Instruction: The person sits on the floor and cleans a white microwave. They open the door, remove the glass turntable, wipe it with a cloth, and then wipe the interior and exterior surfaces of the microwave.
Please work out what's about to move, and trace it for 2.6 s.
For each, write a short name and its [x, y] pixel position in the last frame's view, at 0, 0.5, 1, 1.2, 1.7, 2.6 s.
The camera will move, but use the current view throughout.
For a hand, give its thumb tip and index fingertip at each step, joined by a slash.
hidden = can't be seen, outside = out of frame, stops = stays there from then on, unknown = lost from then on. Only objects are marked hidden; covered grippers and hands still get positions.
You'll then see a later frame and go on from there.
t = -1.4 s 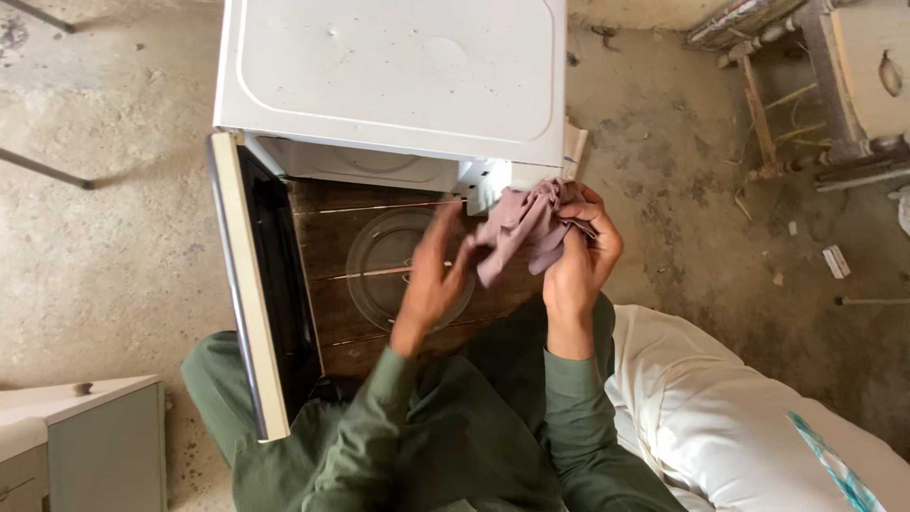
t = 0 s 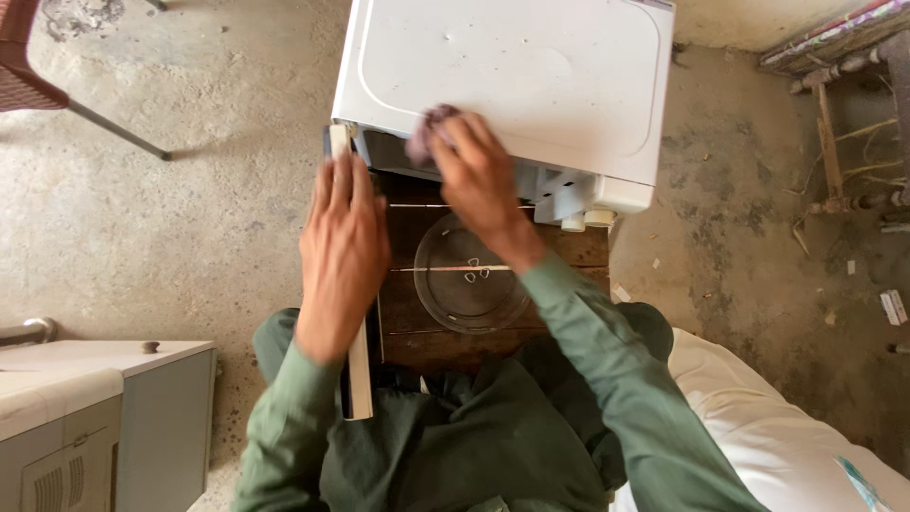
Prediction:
mauve cleaning cloth: [431, 132] [387, 129] [447, 140] [349, 121] [402, 191] [412, 268]
left hand: [375, 196]/[349, 157] [355, 171]/[329, 129] [366, 180]/[329, 133] [365, 181]/[328, 134] [360, 188]/[319, 133] [392, 296]/[390, 289]
right hand: [432, 141]/[427, 139] [397, 129]/[389, 126] [465, 144]/[445, 139] [360, 117]/[350, 108] [414, 189]/[399, 166] [465, 254]/[449, 242]

